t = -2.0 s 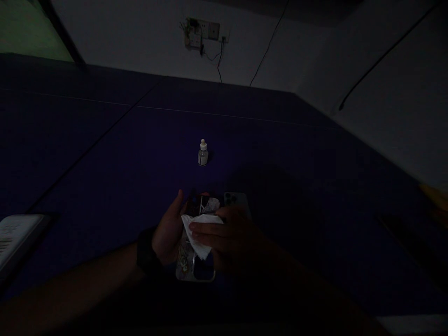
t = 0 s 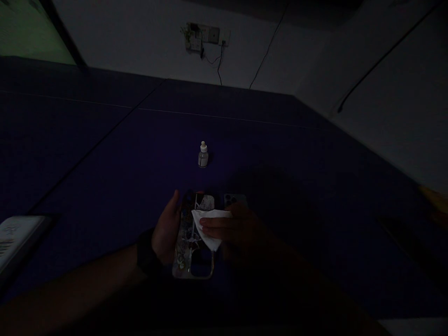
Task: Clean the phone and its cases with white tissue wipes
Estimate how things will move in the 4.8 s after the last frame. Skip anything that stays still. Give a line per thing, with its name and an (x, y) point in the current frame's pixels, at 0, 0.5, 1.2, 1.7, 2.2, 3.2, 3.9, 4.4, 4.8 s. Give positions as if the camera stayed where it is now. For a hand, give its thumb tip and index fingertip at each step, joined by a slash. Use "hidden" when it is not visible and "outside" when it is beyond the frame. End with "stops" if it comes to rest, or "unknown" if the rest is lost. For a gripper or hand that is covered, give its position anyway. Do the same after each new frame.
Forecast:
white tissue wipe: (211, 227) (221, 215) (196, 227) (205, 225) (207, 230) (196, 242) (195, 239) (197, 256) (203, 243)
left hand: (186, 188)/(213, 195) (186, 190)/(211, 194) (186, 191)/(210, 199) (184, 192)/(208, 197) (186, 188)/(215, 197) (184, 191)/(209, 207) (183, 190)/(203, 201) (185, 191)/(215, 204) (184, 189)/(220, 200)
right hand: (221, 241)/(202, 231) (225, 231)/(205, 222) (205, 244)/(186, 230) (211, 238)/(191, 230) (219, 247)/(203, 237) (206, 255)/(185, 248) (205, 251)/(185, 242) (206, 267)/(187, 266) (209, 264)/(193, 258)

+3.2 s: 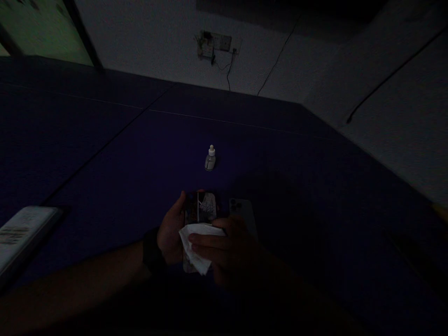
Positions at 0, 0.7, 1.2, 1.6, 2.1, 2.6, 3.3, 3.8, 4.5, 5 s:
white tissue wipe: (200, 245) (199, 241) (201, 258) (207, 246) (203, 245) (193, 255) (195, 249) (193, 265) (195, 257) (209, 238)
left hand: (191, 192)/(215, 210) (190, 192)/(209, 204) (192, 192)/(221, 208) (191, 191)/(226, 204) (193, 191)/(224, 209) (192, 192)/(223, 206) (193, 192)/(223, 207) (190, 193)/(223, 205) stops
right hand: (210, 258)/(189, 249) (209, 253)/(189, 243) (209, 271)/(190, 267) (212, 267)/(197, 260) (211, 264)/(190, 251) (201, 276)/(184, 258) (199, 271)/(183, 256) (201, 285)/(186, 274) (207, 273)/(192, 263) (219, 257)/(204, 249)

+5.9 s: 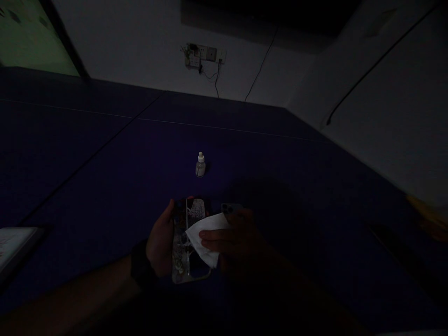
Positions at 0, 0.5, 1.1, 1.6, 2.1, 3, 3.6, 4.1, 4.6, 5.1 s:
white tissue wipe: (207, 238) (209, 230) (211, 234) (209, 228) (198, 233) (197, 231) (215, 214) (203, 229) (214, 218) (216, 213)
left hand: (183, 199)/(210, 208) (183, 198)/(207, 205) (182, 200)/(207, 204) (182, 200)/(206, 201) (181, 200)/(203, 204) (181, 201)/(205, 206) (181, 202)/(195, 201) (183, 201)/(202, 206) (183, 202)/(199, 201) (184, 203)/(200, 203)
right hand: (214, 256)/(201, 249) (218, 246)/(201, 237) (217, 250)/(204, 243) (216, 246)/(201, 237) (207, 246)/(192, 236) (202, 250)/(186, 236) (222, 231)/(204, 216) (212, 243)/(194, 235) (220, 234)/(202, 225) (220, 231)/(204, 219)

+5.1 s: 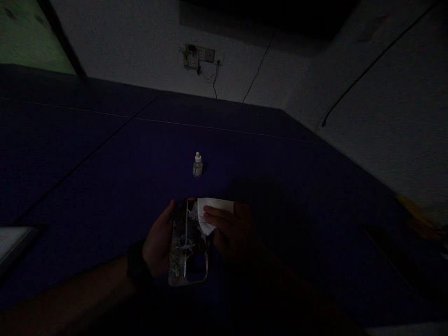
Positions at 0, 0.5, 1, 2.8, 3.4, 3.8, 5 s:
patterned phone case: (189, 241) (189, 242) (191, 246) (190, 247) (190, 244) hidden (191, 232)
white tissue wipe: (212, 213) (201, 221) (190, 227) (200, 217) (212, 207) (191, 221) (240, 194)
left hand: (181, 202)/(196, 202) (181, 202)/(196, 204) (184, 205)/(200, 212) (186, 204)/(205, 205) (183, 203)/(201, 204) unknown
right hand: (217, 230)/(201, 219) (210, 237)/(191, 224) (196, 244)/(180, 228) (209, 233)/(192, 218) (215, 224)/(201, 213) (195, 239)/(181, 221) (246, 203)/(230, 200)

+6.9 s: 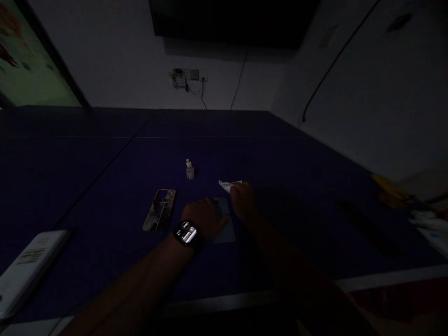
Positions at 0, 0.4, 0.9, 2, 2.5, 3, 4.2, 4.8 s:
white tissue wipe: (229, 186) (235, 183) (240, 179) (205, 197) (214, 189) (221, 184) (212, 187) (218, 189)
blue-grey smartphone: (223, 219) (223, 219) (219, 209) (212, 215) (213, 213) stops
left hand: (235, 214)/(215, 210) (236, 217)/(216, 199) (224, 195)/(229, 202) (205, 194)/(218, 194) (207, 195)/(217, 196) (206, 194)/(218, 196) (204, 193)/(216, 195) (207, 191)/(220, 189)
right hand: (228, 185)/(227, 186) (233, 182)/(236, 177) (238, 178)/(240, 176) (214, 205)/(199, 199) (217, 199)/(206, 191) (225, 194)/(215, 186) (223, 199)/(207, 188) (225, 200)/(213, 189)

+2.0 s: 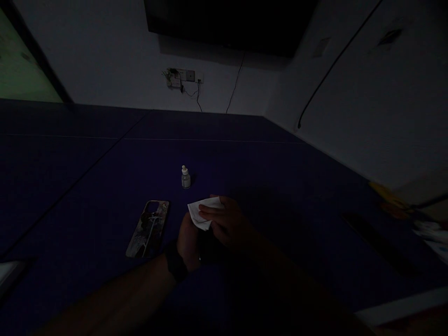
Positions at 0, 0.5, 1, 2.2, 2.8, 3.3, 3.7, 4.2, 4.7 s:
white tissue wipe: (204, 212) (214, 201) (222, 196) (212, 200) (218, 201) (216, 210) (221, 207) (219, 219) (219, 213)
blue-grey smartphone: (211, 234) (213, 231) (212, 230) (210, 227) (212, 228) (212, 229) (212, 227) (210, 224) (210, 224)
right hand: (214, 221)/(197, 214) (217, 214)/(204, 205) (228, 209)/(216, 199) (225, 213)/(206, 201) (227, 214)/(212, 201) (226, 219)/(212, 212) (227, 219)/(215, 213) (227, 229)/(212, 225) (230, 221)/(214, 214)

